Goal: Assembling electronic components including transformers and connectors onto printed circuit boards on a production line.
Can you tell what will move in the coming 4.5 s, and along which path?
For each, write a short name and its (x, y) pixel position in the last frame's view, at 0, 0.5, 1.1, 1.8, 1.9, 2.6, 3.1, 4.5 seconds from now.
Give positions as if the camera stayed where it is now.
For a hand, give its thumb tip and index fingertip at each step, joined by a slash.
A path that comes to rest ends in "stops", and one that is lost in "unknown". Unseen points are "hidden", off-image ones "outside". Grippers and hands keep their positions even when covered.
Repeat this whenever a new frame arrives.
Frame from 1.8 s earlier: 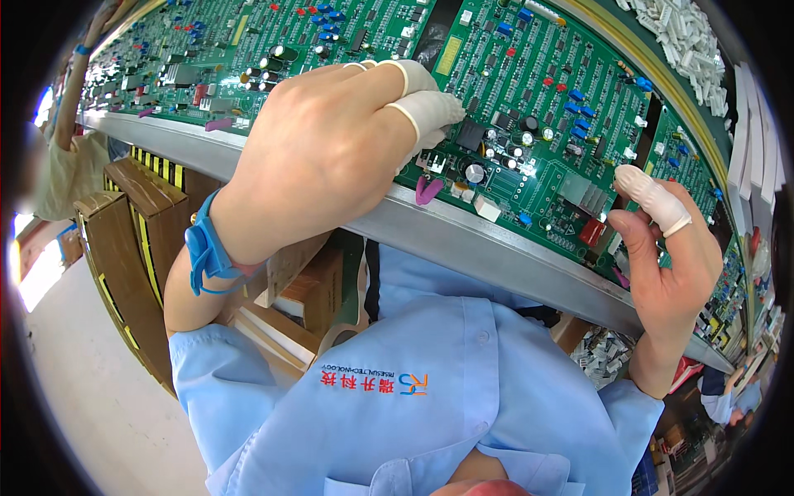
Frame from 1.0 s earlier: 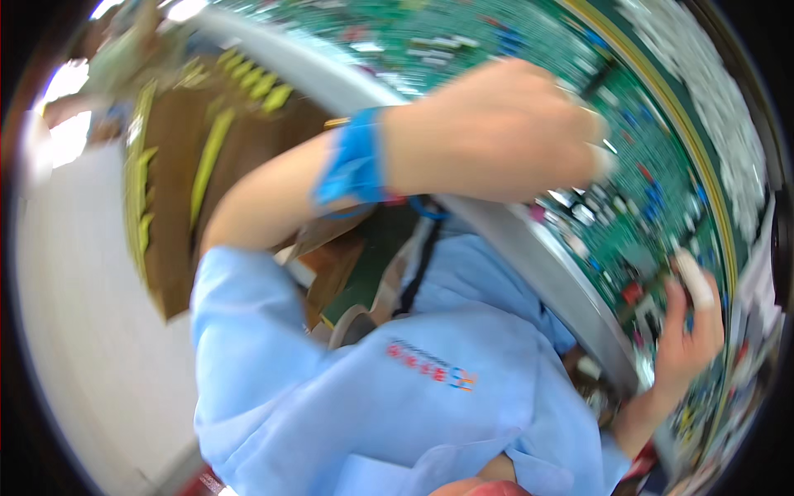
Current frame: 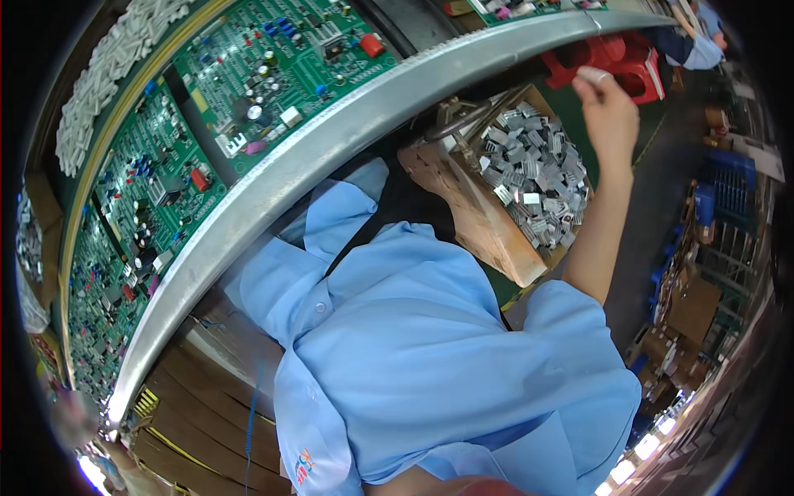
yellow and black transformer: hidden hidden (106, 290) (118, 235) (118, 232) (133, 219) (185, 128) (257, 84)
small finned aluminium heat sink: hidden hidden (515, 78) (295, 93) (293, 92) (281, 105) (281, 102) hidden
left hand: (157, 465)/(148, 462) (130, 459)/(114, 456) (82, 309)/(85, 281) (105, 277)/(107, 214) (108, 270)/(107, 209) (122, 255)/(106, 193) (175, 161)/(148, 107) (211, 65)/(219, 22)
right hand: (578, 78)/(582, 68) (538, 127)/(537, 116) (533, 76)/(505, 47) (324, 85)/(278, 74) (324, 84)/(278, 73) (309, 94)/(265, 85) (313, 90)/(284, 85) (541, 142)/(555, 132)

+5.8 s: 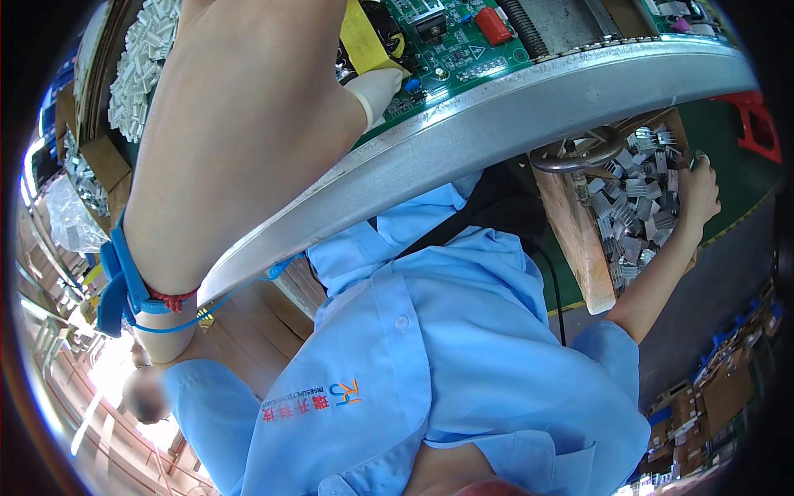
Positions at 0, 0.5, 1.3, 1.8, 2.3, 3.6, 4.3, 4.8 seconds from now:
yellow and black transformer: (370, 40) (414, 37) (408, 37) (432, 32) (456, 28) stops
yellow and black transformer: hidden hidden hidden hidden hidden (213, 390) (158, 311) (139, 260)
small finned aluminium heat sink: hidden hidden (724, 148) (704, 89) outside (231, 200) (221, 209) hidden
left hand: (381, 45)/outside (416, 67)/(426, 31) (384, 37)/(382, 30) (423, 98)/(421, 71) (203, 376)/(194, 377) (219, 419)/(209, 401) (172, 324)/(165, 242) (220, 213)/(150, 129)
right hand: (682, 158)/(700, 158) (688, 172)/(700, 167) (715, 145)/(730, 135) unknown

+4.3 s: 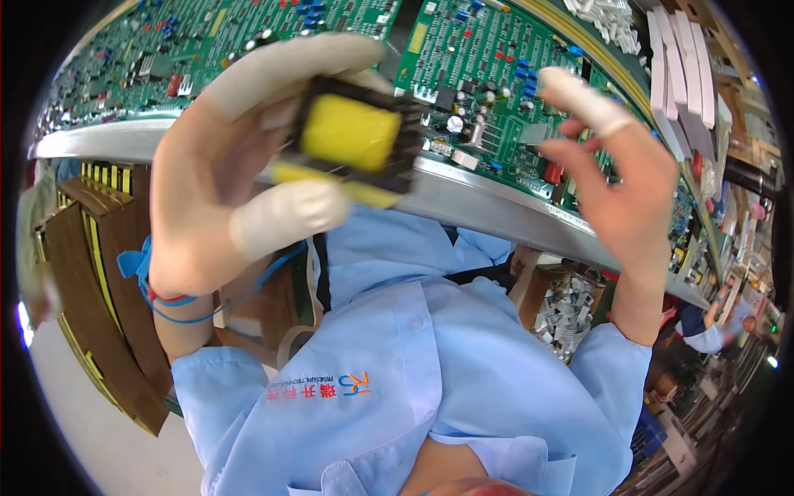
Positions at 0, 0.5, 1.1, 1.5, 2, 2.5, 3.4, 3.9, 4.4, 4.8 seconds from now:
yellow and black transformer: (351, 139) (650, 171) (603, 182) (601, 194) (637, 213) (666, 234) (697, 260) stops
green circuit board: (490, 93) (490, 93) (490, 93) (490, 93) (569, 143) (610, 152) (704, 224) stops
green circuit board: hidden hidden hidden hidden (306, 25) (306, 25) (306, 25) (304, 36) (441, 65) (528, 110)
green circuit board: hidden hidden hidden hidden hidden (150, 51) (150, 51) (157, 51) (258, 26) (369, 33)
left hand: (355, 209)/(344, 40) (523, 158)/(604, 64) (470, 131)/(544, 68) (492, 146)/(541, 83) (530, 161)/(603, 132) (602, 199)/(634, 176) unknown
right hand: (556, 145)/(551, 81) (621, 192)/(641, 151) (621, 204)/(637, 170) (618, 206)/(635, 173) (466, 285)/(456, 250) (507, 242)/(508, 203) (606, 244)/(607, 203) (633, 246)/(636, 218) (576, 8)/outside outside

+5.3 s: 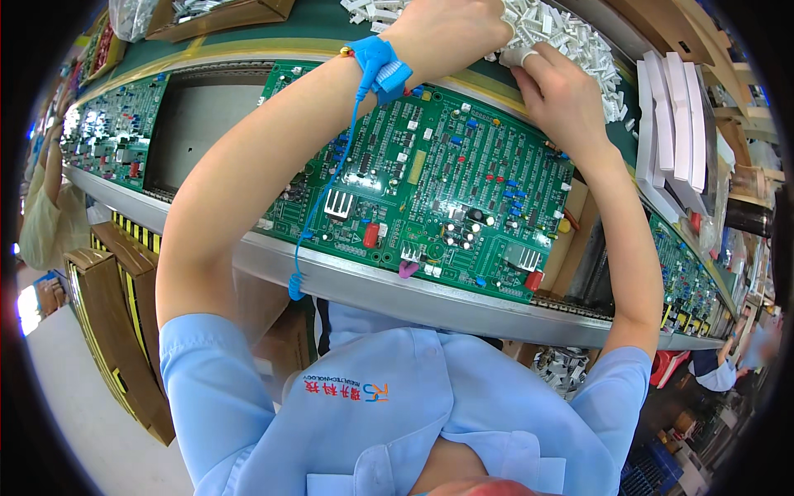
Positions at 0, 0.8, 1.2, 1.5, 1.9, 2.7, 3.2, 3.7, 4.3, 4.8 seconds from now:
white plastic connector: (506, 58) (488, 108) (510, 121) stops
white plastic connector: hidden hidden hidden hidden hidden hidden (558, 78) (435, 83) (315, 44) (323, 47)
left hand: (482, 36)/(472, 37) (428, 4)/(426, 1) outside (415, 73)/(422, 49) (416, 251)/(412, 236) (405, 236)/(383, 237) (407, 239)/(385, 236) (373, 50)/(362, 41) (204, 108)/(201, 93) (226, 165)/(229, 156)
right hand: (517, 71)/(525, 71) (486, 113)/(494, 112) (516, 121)/(524, 122) (541, 73)/(551, 64) (546, 66)/(558, 70) (582, 100)/(590, 94) (568, 104)/(575, 99) (456, 91)/(445, 82) (333, 57)/(314, 37) (339, 56)/(321, 34)

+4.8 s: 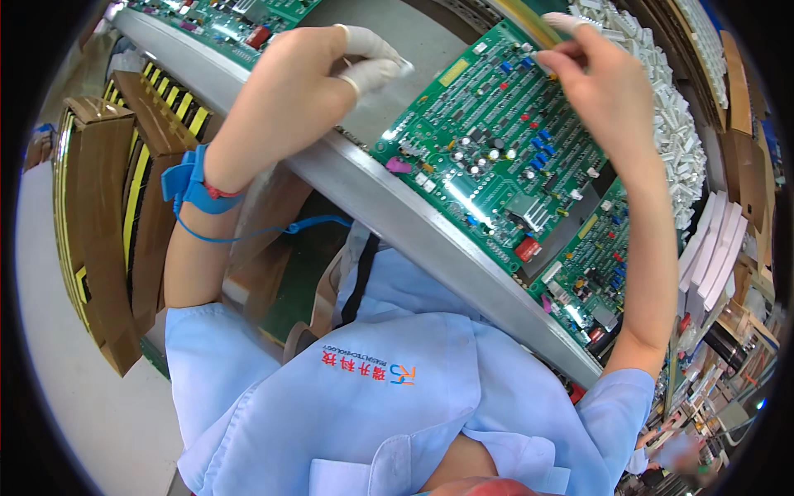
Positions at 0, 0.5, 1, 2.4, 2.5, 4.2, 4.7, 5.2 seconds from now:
white plastic connector: (552, 37) (544, 63) (544, 63) (544, 63) (544, 63) (544, 63) hidden hidden
white plastic connector: (402, 67) (408, 120) (415, 124) (431, 147) stops
small black relay: hidden hidden hidden hidden hidden (594, 318) (589, 289) (578, 292)
left hand: (386, 72)/(384, 63) (390, 114)/(369, 109) (378, 114)/(359, 108) (402, 10)/(405, 4) (442, 33)/(441, 24) unknown
right hand: (555, 54)/(550, 22) (612, 119)/(613, 91) (647, 172)/(653, 148) (710, 295)/(721, 289) (711, 289)/(722, 281) (573, 324)/(596, 307) (572, 298)/(588, 280) (616, 313)/(633, 297)

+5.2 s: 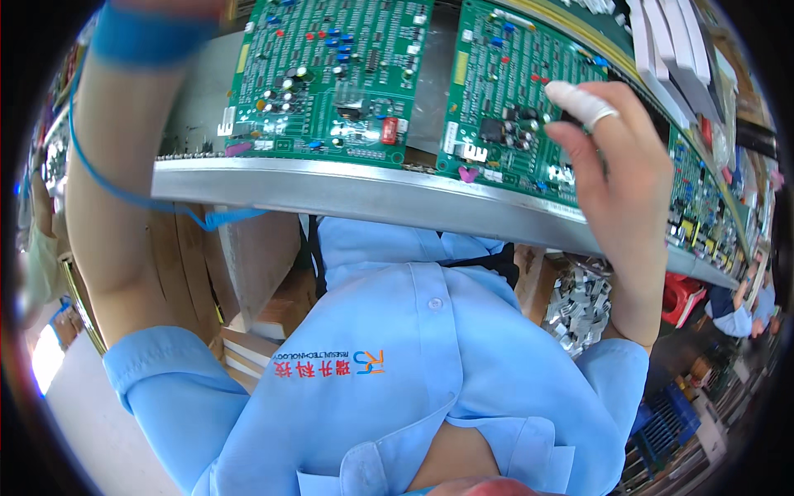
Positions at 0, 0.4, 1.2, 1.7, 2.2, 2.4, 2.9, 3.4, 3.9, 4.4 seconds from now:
small black relay: hidden hidden hidden (486, 117) (243, 90) (262, 90) (269, 84) (264, 89) (249, 107) hidden
light gray box capacitor: hidden (537, 162) (531, 170) (519, 192) hidden hidden hidden hidden hidden hidden
light gray box capacitor: hidden hidden hidden hidden (141, 156) (132, 173) (175, 128) (213, 101) (228, 104) (302, 112)
right hand: (570, 130)/(566, 92) (634, 173)/(635, 150) (642, 180)/(652, 164) (508, 117)/(488, 76) (286, 77)/(254, 47) (297, 78)/(266, 55) (305, 77)/(272, 55) (299, 81)/(268, 59) (302, 83)/(283, 33) (419, 134)/(403, 92)

